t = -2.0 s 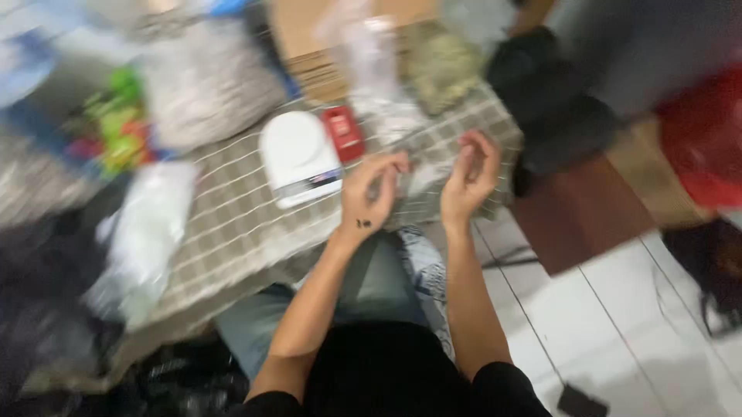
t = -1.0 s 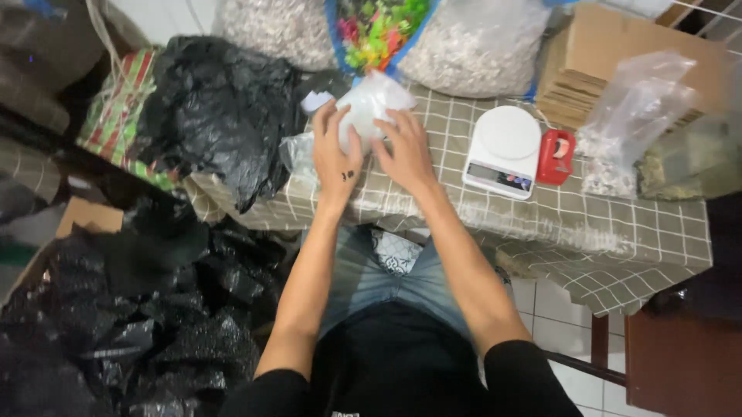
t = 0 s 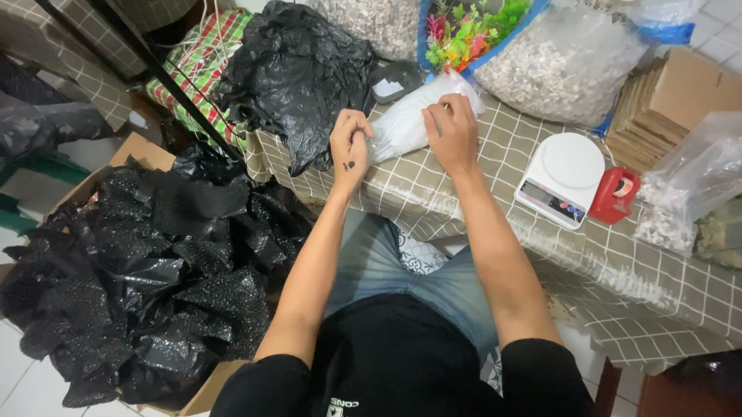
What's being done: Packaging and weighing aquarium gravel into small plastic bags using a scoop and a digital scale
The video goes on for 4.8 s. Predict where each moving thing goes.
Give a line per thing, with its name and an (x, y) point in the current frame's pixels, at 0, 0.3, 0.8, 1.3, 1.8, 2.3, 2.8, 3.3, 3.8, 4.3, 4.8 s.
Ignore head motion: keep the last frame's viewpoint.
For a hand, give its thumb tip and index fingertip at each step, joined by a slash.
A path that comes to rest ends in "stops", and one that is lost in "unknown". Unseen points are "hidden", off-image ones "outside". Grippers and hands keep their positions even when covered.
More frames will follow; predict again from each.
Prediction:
pack of clear plastic bags: (408, 119) (414, 116) (423, 113) (423, 116) (423, 113) (421, 114) (423, 114) (422, 115) (422, 113) (420, 113) (410, 115)
left hand: (357, 130)/(368, 137) (355, 138)/(368, 148) (399, 126)/(382, 112) (396, 132)/(402, 109) (399, 138)/(414, 122) (400, 135)/(402, 134) (400, 141)/(399, 143) (399, 137)/(395, 138) (392, 129)/(395, 128) (397, 139)/(396, 141) (391, 134)/(384, 140)
right hand: (425, 108)/(430, 113) (431, 106)/(434, 113) (440, 106)/(440, 114) (450, 102)/(453, 97) (444, 110)/(452, 96) (444, 109)/(452, 97) (443, 110)/(449, 98) (442, 111)/(447, 100) (436, 109)/(448, 98) (428, 115)/(444, 93) (409, 130)/(424, 102)

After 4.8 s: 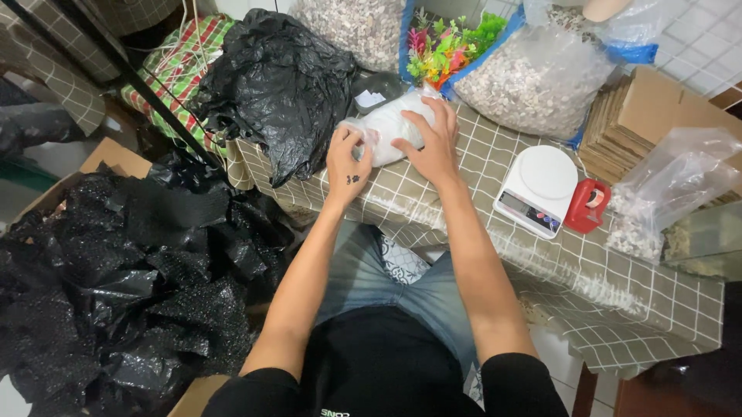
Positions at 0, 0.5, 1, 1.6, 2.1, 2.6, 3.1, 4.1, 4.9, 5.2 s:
pack of clear plastic bags: (390, 125) (392, 123) (390, 123) (392, 123) (375, 133) stops
small clear plastic bag: hidden hidden (354, 140) (314, 96) (447, 93) (474, 109) (466, 121) (457, 157) (454, 91) (458, 96)
left hand: (370, 144)/(364, 150) (365, 136)/(367, 138) (337, 135)/(345, 136) (241, 89)/(252, 81) (438, 73)/(453, 83) (437, 83)/(448, 76) (445, 104)/(455, 84) (483, 102)/(478, 102) (419, 69)/(420, 74) (416, 84)/(411, 88)
right hand: (389, 140)/(404, 112) (396, 135)/(407, 109) (402, 130)/(409, 109) (407, 129)/(411, 111) (452, 108)/(451, 94) (526, 99)/(547, 108) (491, 101)/(495, 104) (475, 112)/(487, 97) (485, 112)/(481, 104) (489, 111)/(506, 89)

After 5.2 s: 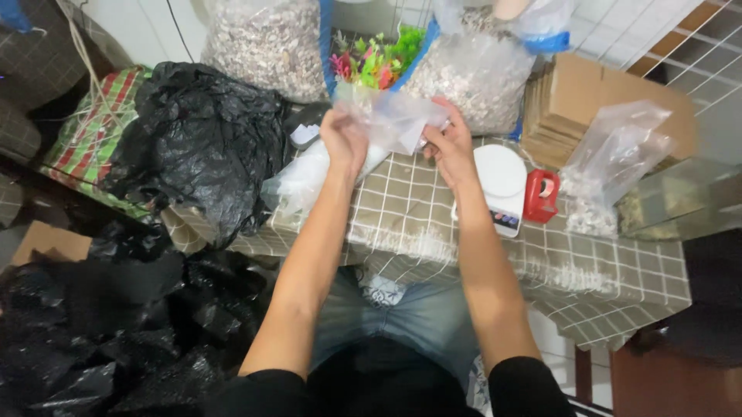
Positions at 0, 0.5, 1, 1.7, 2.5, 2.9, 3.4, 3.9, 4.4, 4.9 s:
small clear plastic bag: (392, 116) (413, 75) (395, 88) (390, 122) (402, 130) (411, 135) (407, 132) stops
left hand: (348, 110)/(344, 115) (372, 108)/(355, 104) (420, 132)/(416, 130) (381, 104)/(374, 101) (389, 119)/(388, 102) (407, 133)/(404, 111) (392, 126)/(388, 111) (394, 128)/(403, 131) (403, 139)/(411, 122) (399, 136)/(408, 122)
right hand: (424, 127)/(436, 101) (432, 116)/(464, 102) (430, 118)/(428, 113) (401, 128)/(409, 116) (410, 129)/(415, 115) (425, 123)/(429, 108) (409, 130)/(415, 113) (420, 133)/(407, 132) (412, 134)/(412, 122) (412, 133)/(411, 122)

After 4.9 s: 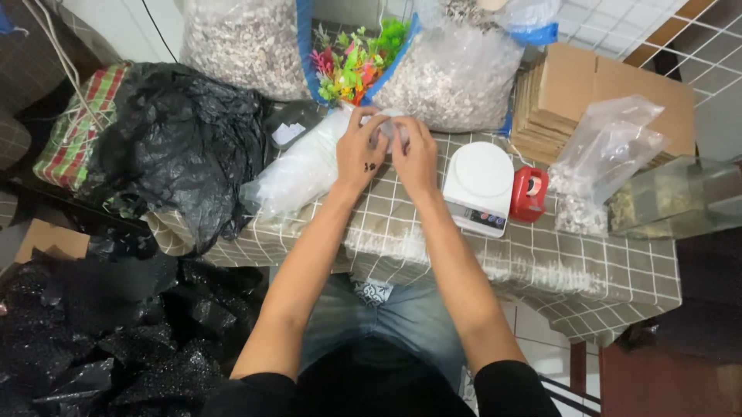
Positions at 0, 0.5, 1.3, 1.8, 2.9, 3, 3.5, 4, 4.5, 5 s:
small clear plastic bag: (390, 125) (376, 118) (404, 71) (398, 60) (375, 35) (377, 36) (405, 40) (401, 58) (424, 53) (413, 52)
beige plastic scoop: hidden outside outside (471, 24) (483, 25) (489, 27) (479, 39) (513, 42) (488, 18) outside
left hand: (382, 134)/(390, 119) (371, 118)/(373, 112) (400, 72)/(398, 62) (400, 62)/(389, 38) (375, 41)/(369, 21) (378, 43)/(366, 18) (426, 56)/(393, 35) (422, 70)/(373, 48) (435, 68)/(413, 31) (425, 70)/(389, 40)
right hand: (395, 131)/(393, 120) (415, 118)/(419, 110) outside (475, 12)/(490, 3) (493, 10)/(499, 19) (508, 5)/(507, 17) (510, 10)/(497, 30) (563, 21)/(548, 35) outside/(520, 1) outside

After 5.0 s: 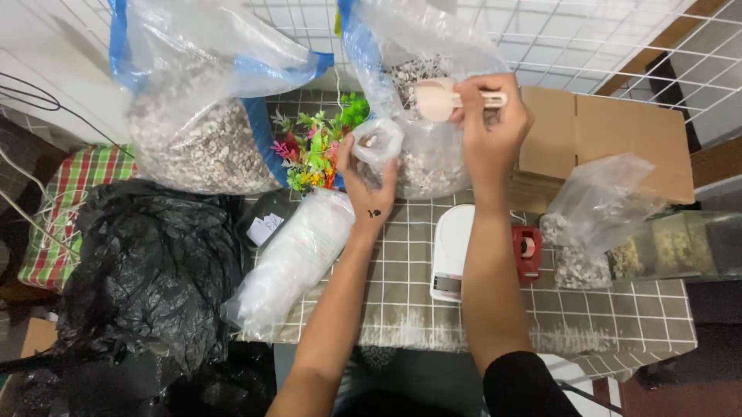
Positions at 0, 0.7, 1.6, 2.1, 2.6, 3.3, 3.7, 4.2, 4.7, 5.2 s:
small clear plastic bag: (377, 145) (383, 139) (394, 150) (387, 155) (379, 151) (403, 170) (411, 168) (407, 168) (392, 164) (387, 159)
beige plastic scoop: (446, 100) (441, 111) (499, 102) (436, 125) (436, 114) (433, 129) (441, 124) (441, 102) (437, 113) (462, 103)
left hand: (392, 160)/(349, 138) (391, 155)/(368, 132) (406, 167)/(380, 143) (396, 167)/(370, 137) (390, 164)/(355, 134) (413, 175)/(398, 147) (418, 174)/(407, 146) (414, 177)/(402, 146) (410, 168)/(375, 141) (403, 166)/(360, 141)
right hand: (465, 81)/(463, 91) (463, 87)/(456, 108) (559, 84)/(538, 108) (476, 85)/(468, 113) (476, 96)/(465, 106) (460, 88)/(453, 114) (470, 82)/(458, 110) (457, 79)/(457, 98) (470, 79)/(454, 102) (508, 87)/(504, 84)

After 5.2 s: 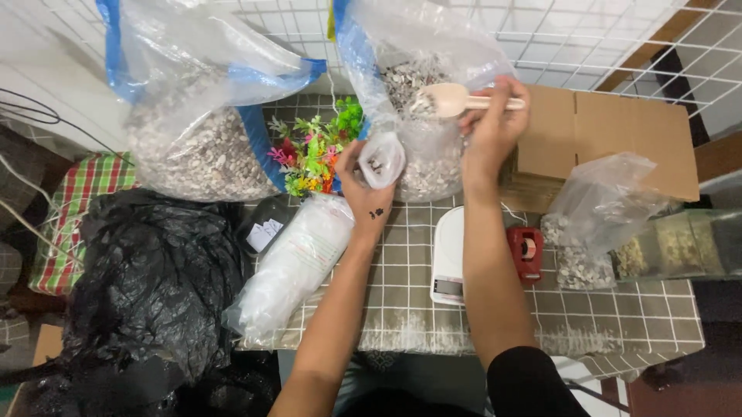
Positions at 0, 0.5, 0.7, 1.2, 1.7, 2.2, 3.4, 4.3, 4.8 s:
small clear plastic bag: (381, 160) (381, 162) (373, 159) (363, 160) (362, 158) (359, 158) (359, 152) (354, 156) (374, 164)
beige plastic scoop: (456, 101) (472, 103) (433, 117) (384, 143) (446, 94) (435, 114) (494, 94) (372, 144) (435, 105)
left hand: (398, 167)/(354, 143) (397, 168)/(360, 146) (388, 163)/(349, 140) (381, 157)/(333, 134) (380, 156)/(325, 145) (373, 153)/(330, 144) (371, 158)/(354, 153) (373, 153)/(341, 145) (390, 164)/(364, 156)
right hand: (503, 83)/(498, 80) (536, 74)/(514, 83) (482, 78)/(468, 89) (394, 116)/(395, 127) (478, 79)/(469, 81) (458, 85)/(450, 107) (567, 83)/(539, 97) (378, 133)/(379, 146) (464, 79)/(455, 92)

